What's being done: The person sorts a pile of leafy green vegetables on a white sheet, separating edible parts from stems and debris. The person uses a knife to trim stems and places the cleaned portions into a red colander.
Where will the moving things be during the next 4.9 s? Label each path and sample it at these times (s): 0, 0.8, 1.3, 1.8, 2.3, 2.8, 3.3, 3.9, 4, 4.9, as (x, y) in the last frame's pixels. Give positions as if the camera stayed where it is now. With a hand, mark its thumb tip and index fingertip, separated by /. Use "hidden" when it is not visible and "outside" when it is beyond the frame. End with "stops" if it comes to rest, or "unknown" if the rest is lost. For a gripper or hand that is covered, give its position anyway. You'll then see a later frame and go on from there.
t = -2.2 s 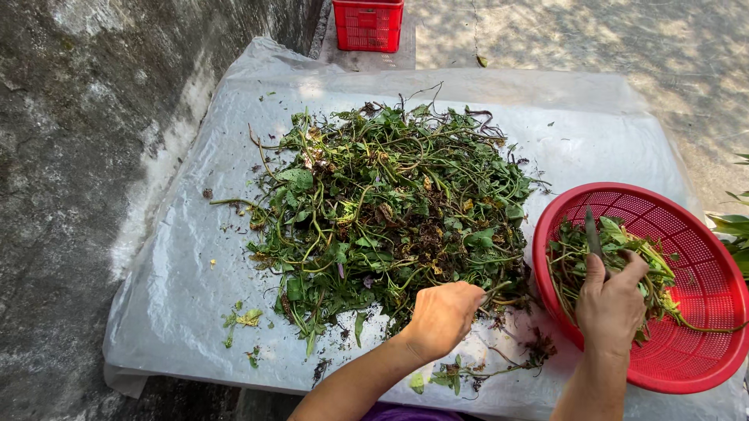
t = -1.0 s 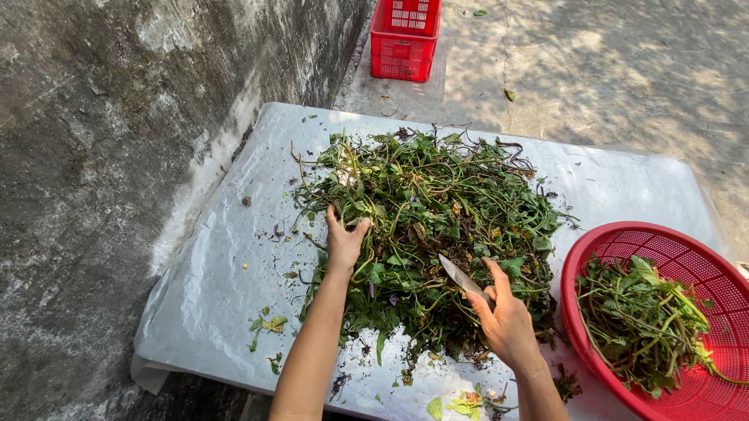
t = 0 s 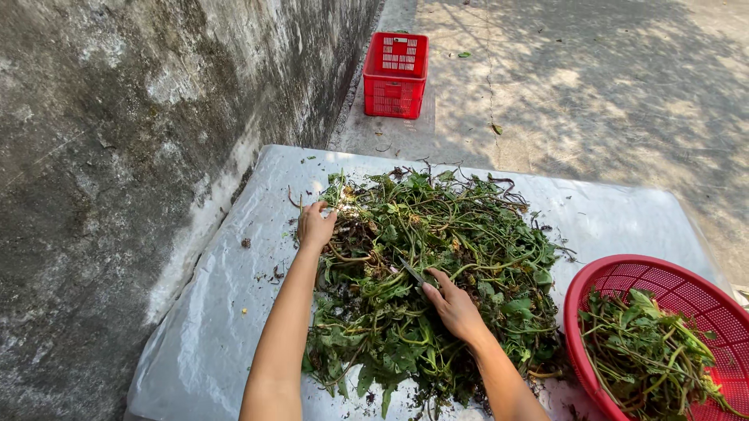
small kitchen knife: (415, 276) hidden hidden hidden (520, 295) (569, 273) (496, 265) (511, 265) (506, 249) (513, 289)
thin dark brown stem: hidden hidden hidden hidden hidden hidden (473, 247) (474, 233) (485, 241) (505, 152)
left hand: (343, 202)/(329, 191) (375, 205)/(376, 197) (448, 304)/(450, 279) (400, 290)/(402, 270) (415, 284)/(419, 271) (415, 292)/(417, 234) (481, 242)/(482, 253) (480, 218)/(480, 232) (492, 234)/(492, 246) (512, 133)/(519, 146)
right hand: (424, 284)/(429, 265) (436, 283)/(432, 269) (513, 297)/(509, 269) (470, 312)/(467, 294) (538, 305)/(520, 293) (586, 285)/(553, 275) (484, 283)/(510, 259) (482, 280)/(483, 269) (476, 265)/(477, 254) (484, 305)/(484, 304)

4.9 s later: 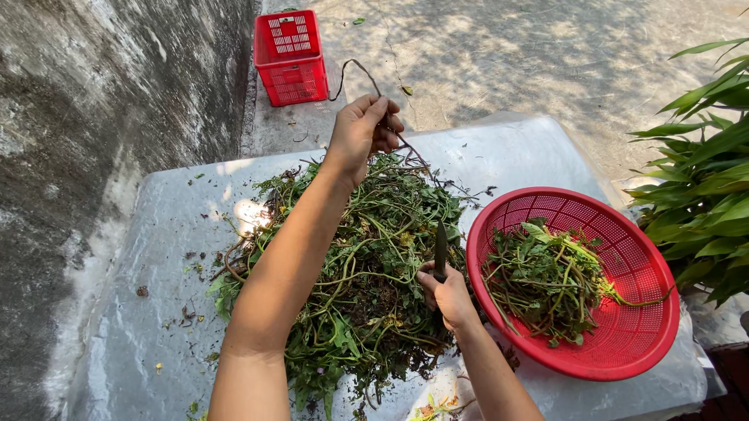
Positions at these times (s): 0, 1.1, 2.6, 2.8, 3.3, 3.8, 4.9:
small kitchen knife: (440, 250) (410, 272) (441, 250) (464, 234) (457, 251) (422, 280) (447, 242)
yellow-green leafy stem: hidden (363, 191) (415, 235) (446, 220) (436, 271) (445, 276) (422, 238)
left hand: (387, 102)/(398, 113) (335, 192)/(334, 191) (398, 288)/(393, 282) (369, 289)/(358, 264) (416, 296)/(412, 296) (421, 290)/(423, 285) (389, 272)/(382, 264)
right hand: (418, 274)/(418, 273) (419, 289)/(414, 273) (439, 263)/(430, 246) (459, 258)/(452, 235) (465, 270)/(470, 248) (444, 298)/(443, 262) (452, 257)/(458, 233)

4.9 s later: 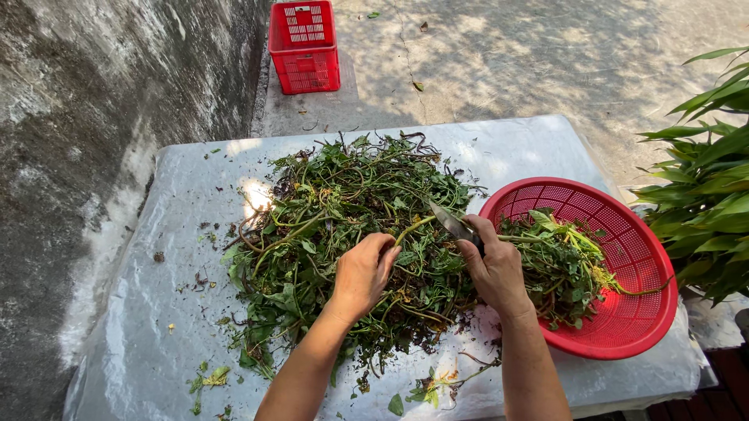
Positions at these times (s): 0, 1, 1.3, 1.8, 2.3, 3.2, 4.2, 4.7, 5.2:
small kitchen knife: (454, 225) (437, 250) (503, 234) (515, 224) (452, 250) (420, 256) (454, 250) (450, 235) (453, 246)
yellow-green leafy stem: (431, 220) (419, 258) hidden hidden hidden hidden hidden hidden hidden
long green stem with leaves: hidden hidden (430, 231) (454, 248) (428, 250) (411, 260) (417, 250) (436, 257) (416, 227)
left hand: (396, 250)/(390, 243) (401, 258)/(401, 256) (333, 248)/(323, 232) (414, 269)/(413, 263) (405, 269)/(404, 257) (385, 269)/(385, 248) (397, 259)/(395, 249) (428, 272)/(426, 266) (391, 251)/(391, 248)
right hand: (459, 239)/(466, 217) (451, 264)/(449, 243) (495, 238)/(493, 232) (515, 230)/(512, 234) (449, 260)/(451, 236) (441, 270)/(441, 248) (467, 255)/(441, 251) (449, 251)/(463, 236) (468, 265)/(455, 221)

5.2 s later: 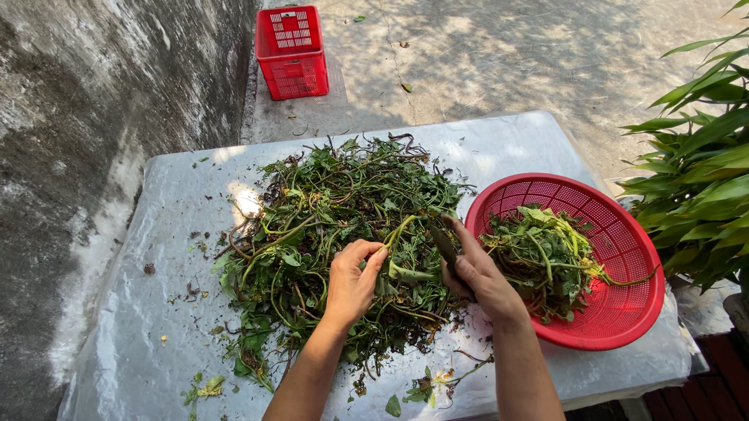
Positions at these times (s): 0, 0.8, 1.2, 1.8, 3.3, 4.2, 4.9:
small kitchen knife: (445, 246) (400, 249) (514, 216) (524, 230) (432, 214) (419, 241) (424, 247)
long green stem with leaves: (407, 228) (385, 263) (359, 247) hidden hidden hidden hidden
left hand: (383, 253)/(383, 250) (379, 252)/(386, 262) (355, 254)/(363, 247) (372, 281)/(362, 276) (365, 256)/(366, 254) (377, 258)/(384, 260) (400, 261)/(397, 253)
right hand: (459, 264)/(446, 220) (419, 261)/(411, 247) (520, 233)/(556, 201) (524, 241)/(527, 224) (439, 236)/(442, 212) (429, 254)/(433, 234) (443, 263)/(443, 244)

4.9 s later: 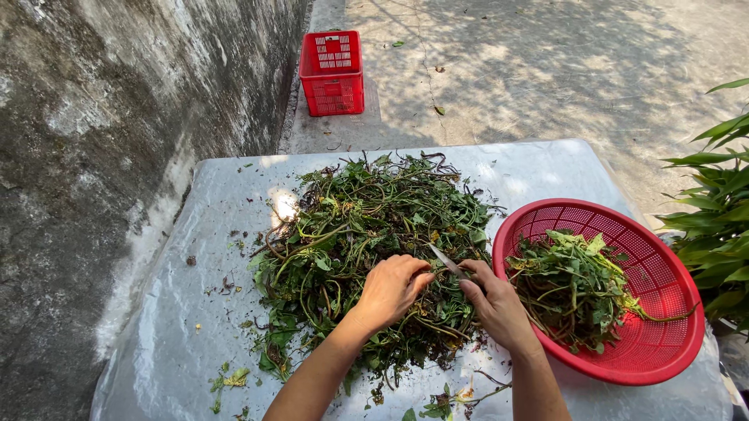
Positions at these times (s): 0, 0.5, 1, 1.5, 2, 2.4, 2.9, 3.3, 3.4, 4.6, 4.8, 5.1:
small kitchen knife: (449, 263) (501, 248) (472, 239) (465, 239) (553, 242) (433, 255) (464, 271) (521, 275) (453, 283) (466, 278) (425, 308) (437, 278)
curved bare yellowish stem: hidden (370, 213) (436, 239) (436, 247) (444, 237) (471, 261) (513, 287) hidden hidden hidden hidden hidden
slender green-brown stem: hidden hidden hidden hidden hidden hidden hidden hidden hidden (436, 270) (413, 278) (414, 258)
left hand: (425, 274)/(422, 266) (359, 227)/(356, 227) (405, 251)/(407, 251) (415, 261)/(415, 257) (415, 252)/(420, 254) (413, 257)/(424, 268) (447, 290)/(447, 289) (450, 285)/(447, 284) (453, 289)/(452, 285) (415, 264)/(428, 261) (413, 250)/(425, 246) (406, 259)/(420, 262)
right hand: (467, 281)/(468, 262) (506, 266)/(521, 233) (478, 257)/(478, 242) (473, 256)/(482, 241) (548, 251)/(571, 232) (440, 271)/(443, 246) (471, 287)/(482, 267) (518, 281)/(526, 251) (472, 299)/(468, 275) (449, 289)/(443, 291) (417, 314)/(422, 316) (444, 294)/(444, 255)

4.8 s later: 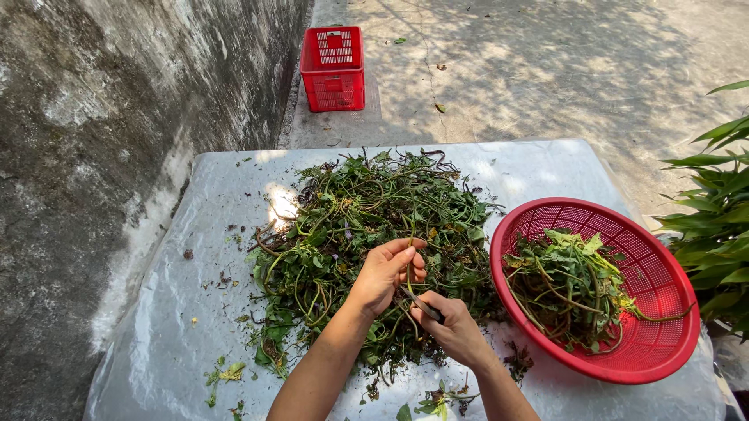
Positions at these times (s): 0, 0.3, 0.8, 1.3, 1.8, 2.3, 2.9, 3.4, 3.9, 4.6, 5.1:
small kitchen knife: (421, 305) (434, 275) (416, 246) (418, 243) (450, 239) (444, 277) (545, 250) (459, 265) (536, 257) (471, 265) (504, 265)
slender green-brown stem: (410, 275) (411, 255) (402, 265) (351, 247) (415, 262) (434, 268) (445, 286) (445, 270) (449, 269) hidden hidden
left hand: (410, 247)/(423, 243) (403, 256)/(418, 259) (386, 273)/(398, 277) (343, 253)/(356, 259) (392, 271)/(398, 278) (431, 270)/(438, 277) (424, 295)/(430, 299) (429, 278)/(441, 277) (418, 285)/(428, 298) (376, 260)/(378, 257) (473, 311)/(472, 315)
right hand: (414, 311)/(418, 313) (440, 291)/(441, 252) (425, 259)/(417, 245) (430, 261)/(437, 220) (458, 257)/(467, 236) (459, 296)/(471, 253) (541, 263)/(574, 253) (464, 282)/(471, 262) (533, 268)/(561, 244) (483, 285)/(486, 271) (510, 281)/(526, 273)

